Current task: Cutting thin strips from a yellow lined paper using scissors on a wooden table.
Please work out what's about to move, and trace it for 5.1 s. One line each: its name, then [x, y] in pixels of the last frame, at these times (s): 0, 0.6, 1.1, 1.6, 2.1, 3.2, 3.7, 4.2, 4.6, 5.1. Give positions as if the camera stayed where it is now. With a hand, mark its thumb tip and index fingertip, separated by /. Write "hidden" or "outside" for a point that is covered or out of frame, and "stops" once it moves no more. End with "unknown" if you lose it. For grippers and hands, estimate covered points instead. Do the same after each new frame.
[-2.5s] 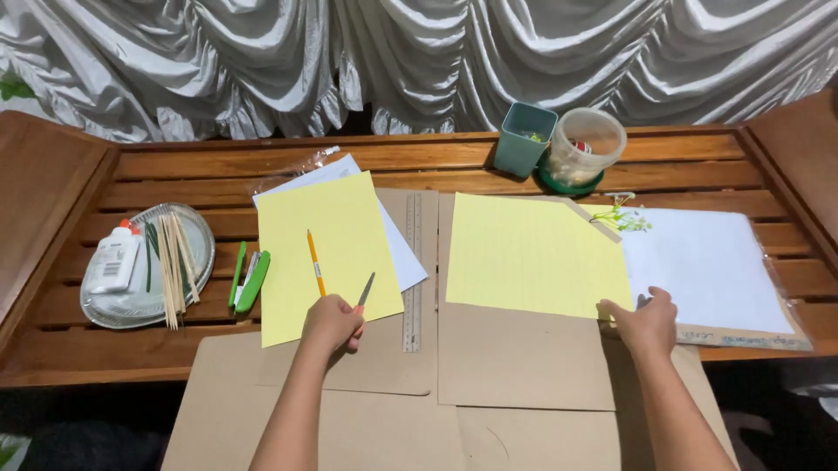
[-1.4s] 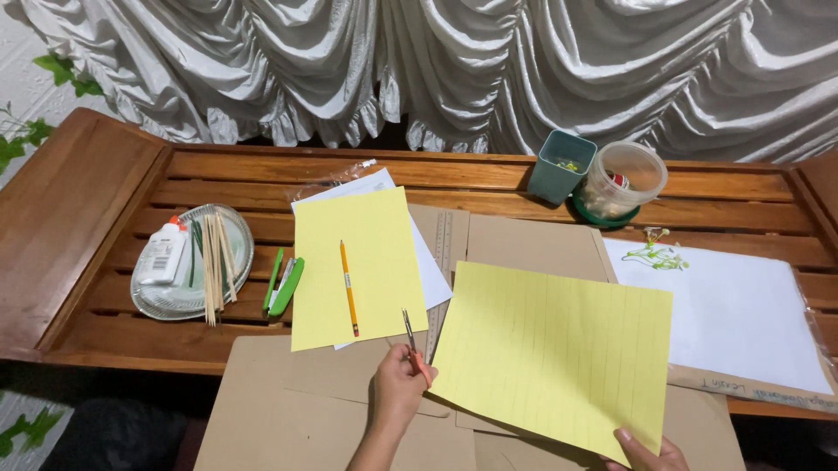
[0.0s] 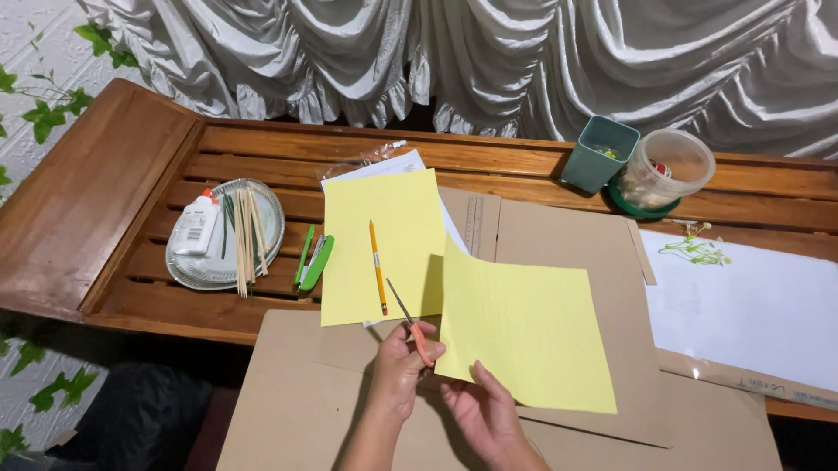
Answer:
yellow lined paper sheet: [524, 334] [548, 312] [564, 313] [564, 318] [571, 269] [567, 185] [589, 197] [579, 189] [579, 195] [578, 197]
orange-handled scissors: [414, 328] [468, 403] [506, 429] [508, 426] [509, 334] [500, 260] [515, 261] stops
left hand: [444, 349]/[432, 336] [488, 445]/[481, 406] [518, 470]/[503, 402] [521, 462]/[516, 398] [525, 361]/[519, 327] [520, 275]/[506, 258] [530, 281]/[521, 281] [528, 278]/[521, 268] [520, 280]/[517, 259] [523, 282]/[512, 280]
right hand: [472, 362]/[463, 362] [528, 366]/[528, 371] [544, 383]/[558, 346] [542, 383]/[542, 383] [530, 290]/[528, 298] [520, 220]/[525, 222] [536, 239]/[540, 243] [537, 232]/[536, 235] [536, 240]/[535, 242] [528, 242]/[532, 247]

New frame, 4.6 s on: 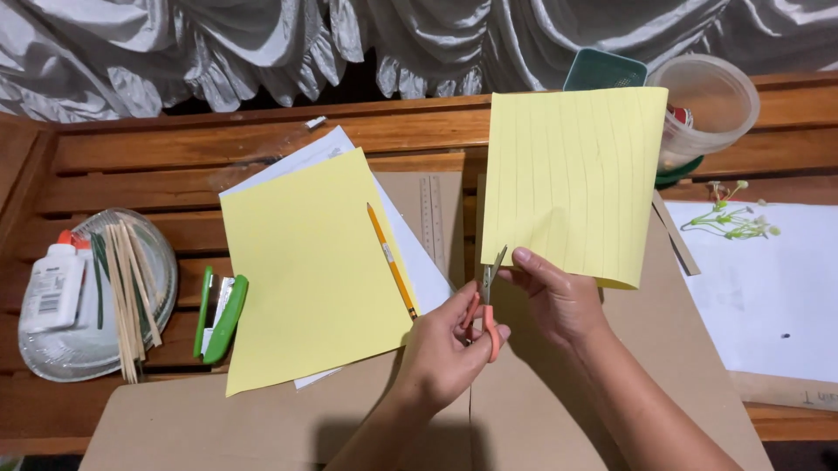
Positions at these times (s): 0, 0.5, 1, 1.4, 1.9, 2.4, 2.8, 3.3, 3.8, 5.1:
yellow lined paper sheet: [571, 183] [570, 186] [569, 194] [677, 156] [516, 230] [512, 240] [530, 298] [580, 228] [595, 210] [638, 203]
orange-handled scissors: [486, 302] [483, 301] [488, 305] [452, 290] [398, 271] [353, 240] [394, 265] [370, 247] [397, 251] [496, 344]
left hand: [500, 329]/[493, 288] [503, 331]/[488, 330] [509, 333]/[501, 315] [484, 312]/[464, 269] [433, 275]/[418, 267] [387, 267]/[364, 244] [391, 291]/[397, 292] [409, 277]/[389, 267] [436, 273]/[418, 263] [510, 377]/[491, 381]
right hand: [517, 254]/[516, 255] [506, 257]/[513, 262] [515, 261]/[512, 264] [604, 260]/[610, 279] [461, 310]/[457, 308] [506, 265]/[521, 233] [631, 265]/[669, 186] [737, 197]/[742, 161] [490, 327]/[475, 322] [520, 265]/[522, 266]

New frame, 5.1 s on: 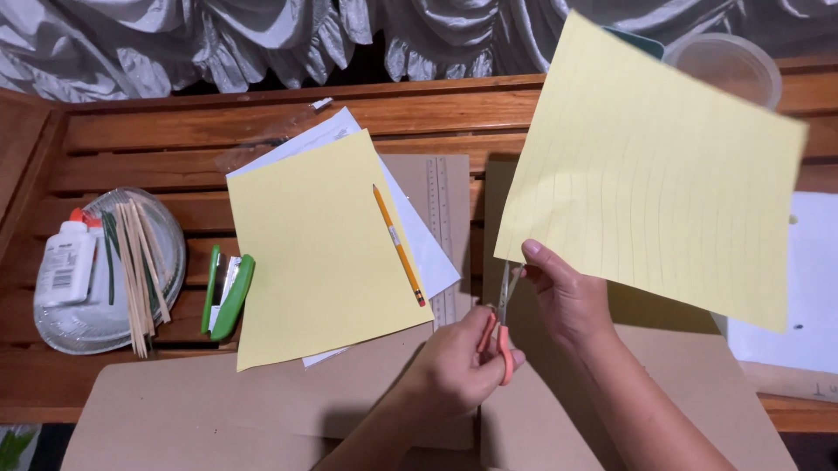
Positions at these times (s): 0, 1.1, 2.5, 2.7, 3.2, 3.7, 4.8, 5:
yellow lined paper sheet: [648, 183] [637, 180] [643, 179] [645, 178] [650, 176] [658, 170] [652, 169] [651, 170]
orange-handled scissors: [501, 322] [494, 297] [493, 296] [493, 296] [495, 293] [492, 291] [487, 284] [488, 283]
left hand: [515, 355]/[495, 359] [508, 328]/[486, 330] [500, 322]/[496, 316] [499, 323]/[496, 314] [503, 326]/[497, 311] [506, 325]/[501, 308] [507, 315]/[504, 308] [506, 315]/[502, 310]
right hand: [527, 246]/[529, 248] [515, 253]/[519, 257] [514, 264]/[528, 244] [514, 263]/[526, 243] [514, 264]/[526, 243] [511, 271]/[520, 252] [502, 279]/[508, 264] [501, 274]/[509, 259]

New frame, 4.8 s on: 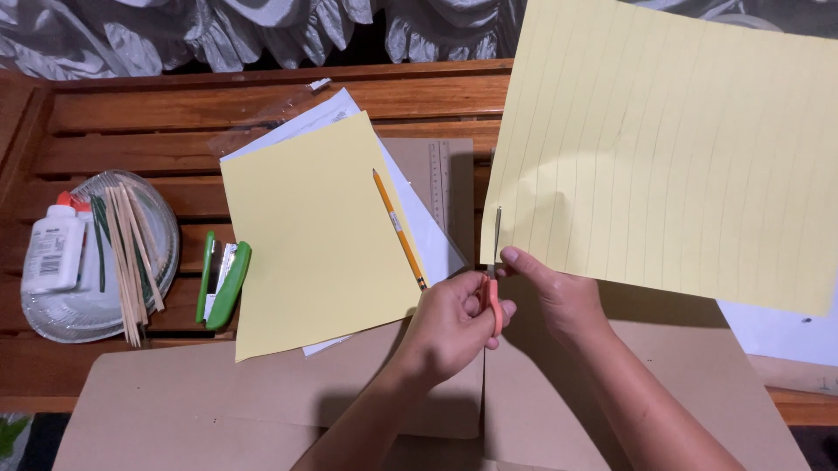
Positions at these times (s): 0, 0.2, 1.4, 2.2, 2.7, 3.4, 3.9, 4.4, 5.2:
yellow lined paper sheet: [668, 154] [667, 155] [661, 155] [661, 155] [657, 155] [652, 156] [649, 156] [647, 156] [642, 159]
orange-handled scissors: [492, 272] [493, 271] [486, 267] [483, 262] [481, 258] [478, 257] [474, 253] [473, 250] [467, 248]
left hand: [513, 304]/[509, 297] [512, 304]/[506, 299] [507, 292]/[504, 291] [501, 284]/[503, 291] [498, 283]/[498, 287] [493, 279]/[492, 286] [490, 273]/[489, 290] [489, 273]/[488, 290] [487, 261]/[478, 289]
right hand: [507, 267]/[513, 252] [507, 263]/[515, 247] [501, 286]/[517, 249] [496, 285]/[507, 252] [495, 269]/[493, 253] [498, 298]/[506, 267] [499, 297]/[505, 269] [496, 300]/[506, 266] [496, 299]/[503, 259]

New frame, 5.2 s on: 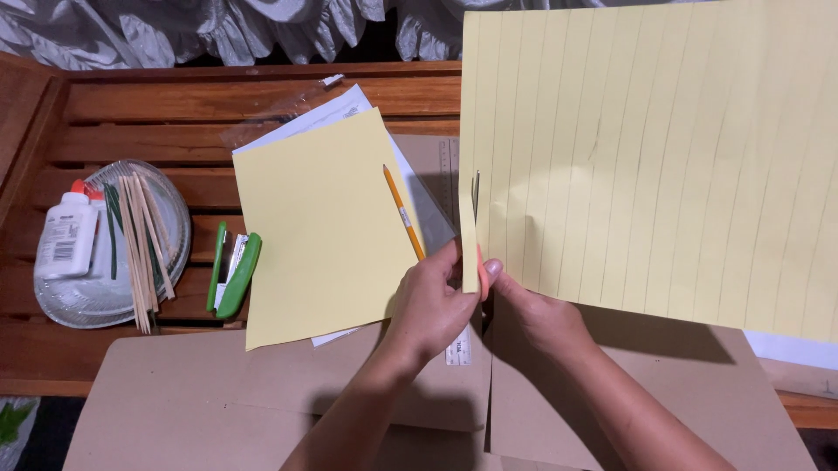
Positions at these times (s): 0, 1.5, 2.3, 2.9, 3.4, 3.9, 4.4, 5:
yellow lined paper sheet: [651, 160] [646, 167] [643, 170] [640, 173] [637, 175] [635, 178] [630, 184] [628, 189]
orange-handled scissors: [478, 243] [473, 239] [468, 236] [465, 233] [463, 231] [458, 228] [453, 228] [449, 226]
left hand: [498, 256]/[488, 283] [499, 250]/[491, 271] [493, 253]/[484, 275] [489, 249]/[480, 273] [488, 246]/[474, 274] [479, 244]/[472, 267] [475, 240]/[468, 262] [467, 239]/[461, 261]
right hand: [502, 295]/[510, 256] [489, 290]/[503, 243] [489, 305]/[507, 252] [485, 311]/[501, 260] [481, 304]/[495, 255] [469, 287]/[481, 257] [470, 308]/[480, 270] [466, 306]/[478, 258]

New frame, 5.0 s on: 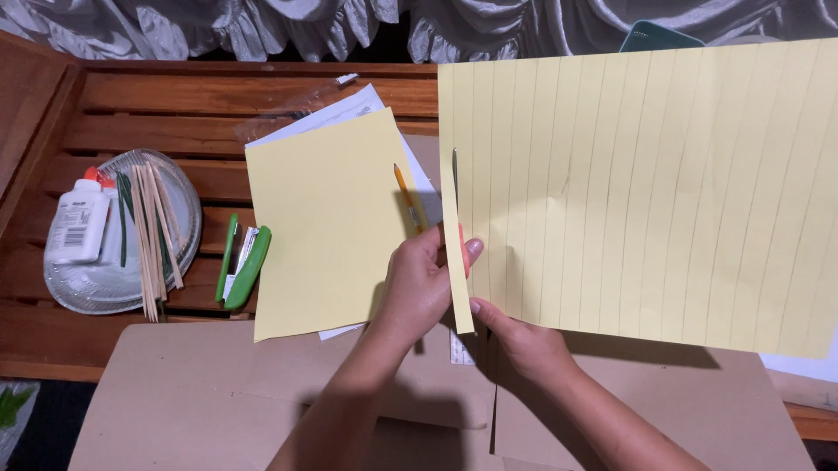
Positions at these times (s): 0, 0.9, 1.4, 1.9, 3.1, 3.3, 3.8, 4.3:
yellow lined paper sheet: [638, 196] [630, 205] [624, 210] [621, 215] [618, 221] [617, 222] [607, 222] [602, 221]
orange-handled scissors: [461, 226] [455, 223] [450, 219] [445, 218] [435, 190] [431, 174] [426, 167] [421, 164]
left hand: [479, 240]/[471, 261] [471, 242]/[467, 250] [467, 239]/[462, 251] [461, 236]/[460, 244] [455, 230]/[457, 223] [453, 230]/[457, 220] [450, 228]/[451, 225] [445, 225]/[444, 232]
right hand: [473, 307]/[486, 260] [473, 306]/[476, 274] [469, 310]/[462, 289] [464, 312]/[463, 285] [456, 318]/[452, 287] [460, 320]/[464, 291] [456, 320]/[451, 293] [454, 320]/[448, 321]

